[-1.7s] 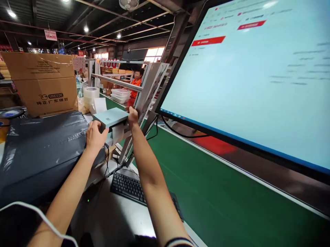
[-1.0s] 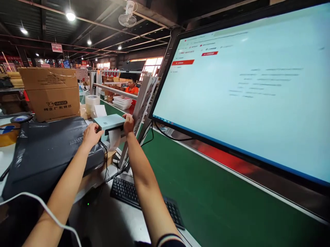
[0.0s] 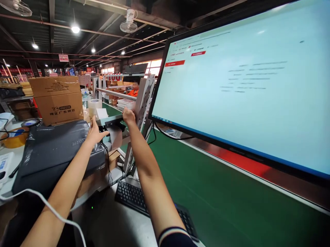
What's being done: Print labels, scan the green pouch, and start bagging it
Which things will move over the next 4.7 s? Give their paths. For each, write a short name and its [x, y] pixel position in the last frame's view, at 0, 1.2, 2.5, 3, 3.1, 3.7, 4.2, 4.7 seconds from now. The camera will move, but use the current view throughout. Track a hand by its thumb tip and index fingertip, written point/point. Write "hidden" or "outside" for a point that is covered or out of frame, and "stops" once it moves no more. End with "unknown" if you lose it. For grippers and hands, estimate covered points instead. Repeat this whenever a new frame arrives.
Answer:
teal label printer with hinged lid: [111, 121] [107, 119] [115, 127] [113, 124] stops
white label paper strip: [116, 137] hidden [126, 160] [123, 146] [120, 145] [119, 155] [124, 154] [126, 154]
left hand: [106, 132]/[99, 121] [102, 114]/[98, 113] [113, 126]/[116, 128] [115, 122]/[119, 123] stops

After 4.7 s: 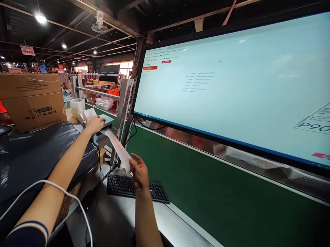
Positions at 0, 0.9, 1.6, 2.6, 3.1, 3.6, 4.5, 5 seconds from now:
white label paper strip: [120, 150] [120, 150] [107, 138] [107, 138] [106, 138] [116, 149] [122, 151] [121, 160]
left hand: [103, 121]/[105, 121] [103, 121]/[105, 121] [97, 129]/[89, 134] [94, 125]/[87, 129] [88, 115]/[84, 119] [94, 124]/[96, 122] [109, 120]/[111, 117] [104, 103]/[105, 98]
right hand: [129, 158]/[131, 154] [130, 157]/[131, 153] [112, 115]/[110, 121] [112, 113]/[111, 113] [109, 129]/[114, 125] [130, 139]/[133, 134] [128, 147]/[130, 144] unknown

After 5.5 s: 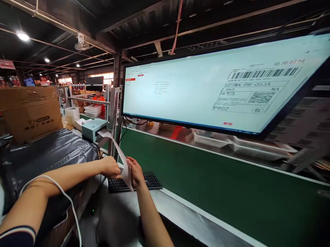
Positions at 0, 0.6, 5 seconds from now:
white label paper strip: [123, 159] hidden [105, 137]
left hand: [120, 178]/[114, 174] [108, 182]/[110, 179] [76, 90]/[77, 97]

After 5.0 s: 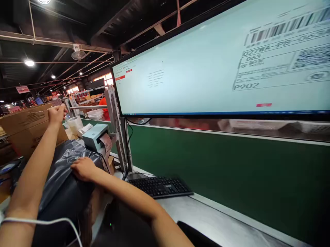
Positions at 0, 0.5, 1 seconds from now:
left hand: [66, 104]/[68, 111] [114, 144]/[117, 148] outside
right hand: [73, 171]/[73, 170] [119, 198]/[117, 182] outside

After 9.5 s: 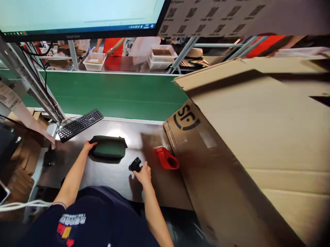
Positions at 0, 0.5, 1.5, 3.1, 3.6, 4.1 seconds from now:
dark green pouch: hidden [107, 164] [111, 159] [113, 153] [101, 155] [89, 157]
crumpled silvery plastic bag: hidden hidden hidden [125, 134] [122, 135] [107, 150]
right hand: [135, 169]/[145, 161] [124, 160]/[123, 158] [129, 163]/[128, 158] [144, 134]/[145, 128] [143, 139]/[141, 136] [117, 163]/[118, 160]

